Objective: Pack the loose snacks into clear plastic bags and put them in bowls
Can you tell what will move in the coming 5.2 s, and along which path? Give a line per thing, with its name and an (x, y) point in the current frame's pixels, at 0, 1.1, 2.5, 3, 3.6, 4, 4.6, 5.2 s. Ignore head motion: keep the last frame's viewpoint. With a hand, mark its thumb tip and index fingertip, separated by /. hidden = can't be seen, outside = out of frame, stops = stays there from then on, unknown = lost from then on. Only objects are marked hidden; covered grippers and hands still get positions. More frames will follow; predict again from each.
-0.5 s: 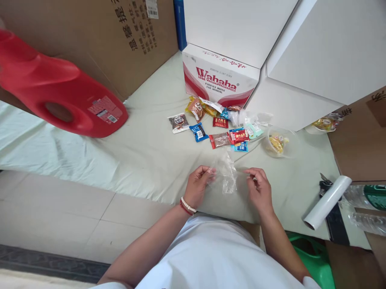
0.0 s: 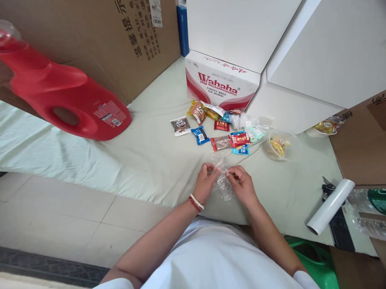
clear plastic wrap sheet: (222, 180) (214, 180) (224, 188) stops
light blue snack packets: (241, 149) (241, 149) (244, 152) (230, 109) (228, 117) (228, 111) (260, 156) (247, 170)
left hand: (218, 172)/(214, 168) (184, 159)/(185, 151) (201, 188)/(204, 173) stops
right hand: (227, 173)/(226, 174) (239, 157)/(238, 159) (243, 149)/(248, 150) (231, 103)/(232, 106) (230, 127)/(229, 114) (232, 113)/(233, 109) (262, 160)/(262, 158) (249, 176)/(247, 172)

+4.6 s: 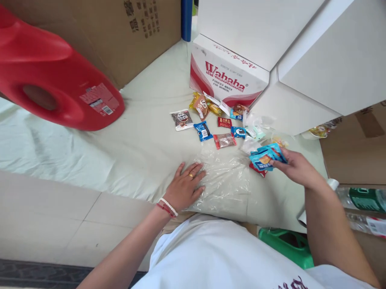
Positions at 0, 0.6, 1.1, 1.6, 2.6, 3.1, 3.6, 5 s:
clear plastic wrap sheet: (224, 180) (224, 180) (224, 180) (224, 180) (224, 180) (224, 180) (224, 180) (220, 173)
light blue snack packets: (267, 157) (250, 170) (234, 168) (223, 184) (220, 181) (219, 183) (219, 180) (221, 179)
left hand: (203, 186)/(206, 174) (203, 187)/(207, 173) (207, 193)/(209, 172) (208, 193)/(209, 173) (207, 193)/(208, 172) (208, 193)/(211, 175) (207, 193)/(211, 174) (198, 182)/(197, 187)
right hand: (269, 161)/(268, 159) (252, 175)/(249, 171) (240, 179)/(230, 167) (236, 185)/(225, 177) (232, 160)/(227, 153) (227, 192)/(214, 179) (219, 177)/(220, 169) (248, 185)/(243, 187)

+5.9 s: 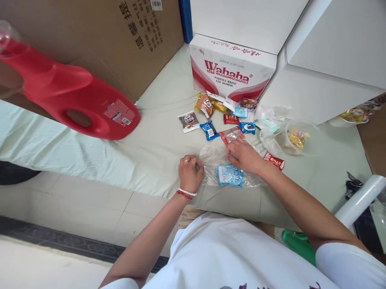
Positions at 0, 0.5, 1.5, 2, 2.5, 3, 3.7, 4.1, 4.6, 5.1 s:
clear plastic wrap sheet: (230, 169) (227, 175) (228, 172) (246, 173) (340, 144) (307, 138) (309, 142) stops
light blue snack packets: (230, 176) (228, 173) (228, 171) (246, 173) (340, 144) (307, 138) (309, 142) stops
clear plastic wrap sheet: (270, 142) (270, 142) (270, 142) (270, 142) (270, 142) (270, 142) (245, 163) (245, 185) (233, 188) (235, 180)
left hand: (200, 166)/(200, 167) (193, 169)/(195, 169) (226, 174)/(220, 166) (247, 191)/(251, 182) (209, 187)/(210, 181) (209, 190)/(212, 185) (234, 184)/(227, 172) (239, 181)/(234, 176) (210, 164)/(205, 167) (215, 167)/(215, 184)
right hand: (227, 156)/(227, 157) (229, 191)/(217, 182) (239, 174)/(234, 171) (241, 183)/(241, 173) (355, 136)/(348, 129) (315, 128)/(309, 124) (253, 160)/(250, 160) (260, 169)/(261, 172) (254, 174)/(256, 178) (252, 177)/(253, 180)

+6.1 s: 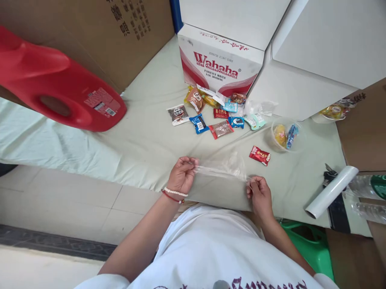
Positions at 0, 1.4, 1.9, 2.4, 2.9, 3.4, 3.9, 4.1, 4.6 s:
clear plastic wrap sheet: (224, 167) (220, 170) (211, 172) (216, 176) (216, 176) (216, 176) (216, 176) (216, 176) (215, 169)
dark blue snack packet with barcode: (198, 124) (198, 124) (198, 124) (198, 124) (207, 150) (206, 169) stops
blue Oreo cookie packet: (236, 122) (236, 122) (236, 122) (236, 122) (236, 122) (234, 120) (218, 162) (215, 167) (217, 167)
left hand: (194, 164)/(187, 161) (204, 173)/(210, 171) (206, 166)/(208, 152) (197, 166)/(196, 150) (197, 166)/(197, 149) (197, 165)/(196, 149) (192, 162)/(192, 147) (188, 176)/(196, 165) (182, 178)/(189, 179)
right hand: (251, 178)/(252, 182) (241, 155)/(243, 157) (223, 176)/(220, 162) (206, 132)/(213, 130) (214, 157)/(210, 146) (239, 125)/(236, 117) (221, 168)/(218, 156) (219, 176)/(215, 159) (239, 199)/(236, 201)

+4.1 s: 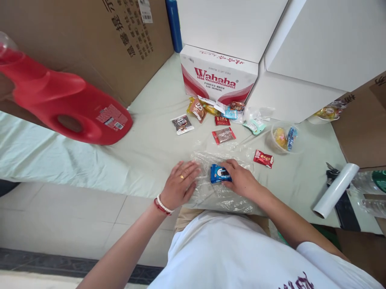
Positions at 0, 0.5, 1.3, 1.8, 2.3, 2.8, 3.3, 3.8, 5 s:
clear plastic wrap sheet: (221, 180) (221, 174) (225, 167) (210, 169) (225, 166) (226, 167) (244, 168) (280, 131) (286, 130)
dark blue snack packet with barcode: (215, 177) (215, 177) (215, 177) (211, 169) (219, 167) (228, 164) (251, 160) hidden hidden
blue Oreo cookie packet: (221, 173) (222, 172) (222, 172) (219, 170) (225, 166) (223, 166) (244, 170) (280, 131) (286, 130)
clear plastic wrap sheet: (252, 113) (252, 113) (252, 113) (252, 113) (252, 113) (252, 113) (252, 113) (252, 113) (240, 170)
left hand: (196, 182)/(203, 171) (190, 185)/(196, 186) (202, 160)/(200, 148) (194, 161)/(196, 160) (222, 168)/(227, 171) (222, 170)/(218, 159) (231, 178)/(228, 161) (199, 184)/(199, 179) (234, 177)/(234, 176)
right hand: (225, 181)/(220, 164) (246, 202)/(244, 205) (226, 149)/(226, 141) (228, 180)/(214, 179) (228, 181)/(218, 180) (234, 167)/(228, 165) (250, 165)/(247, 161) (284, 120)/(284, 124) (233, 174)/(236, 177)

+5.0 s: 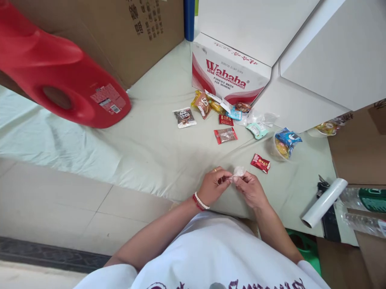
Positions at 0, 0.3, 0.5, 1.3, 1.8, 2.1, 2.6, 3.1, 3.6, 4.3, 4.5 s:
clear plastic wrap sheet: (238, 173) (232, 169) (222, 169) (233, 172) (234, 172) (235, 175) (229, 171) (227, 178) (223, 175) (221, 171) (217, 171)
left hand: (234, 180)/(234, 178) (218, 169)/(215, 173) (213, 166)/(208, 168) (225, 174)/(221, 174) (224, 170)/(225, 172) (235, 176)/(232, 178) (215, 170)/(208, 173) (226, 181)/(223, 174) (218, 166)/(218, 174) (198, 157)/(203, 155) (185, 156)/(191, 154)
right hand: (234, 176)/(235, 179) (248, 172)/(249, 177) (239, 180)/(241, 185) (248, 180)/(245, 178) (239, 178)/(236, 178) (235, 181)/(232, 181) (246, 185)/(244, 184) (231, 176)/(230, 174) (235, 178)/(238, 171) (253, 168)/(252, 170) (261, 173)/(256, 175)

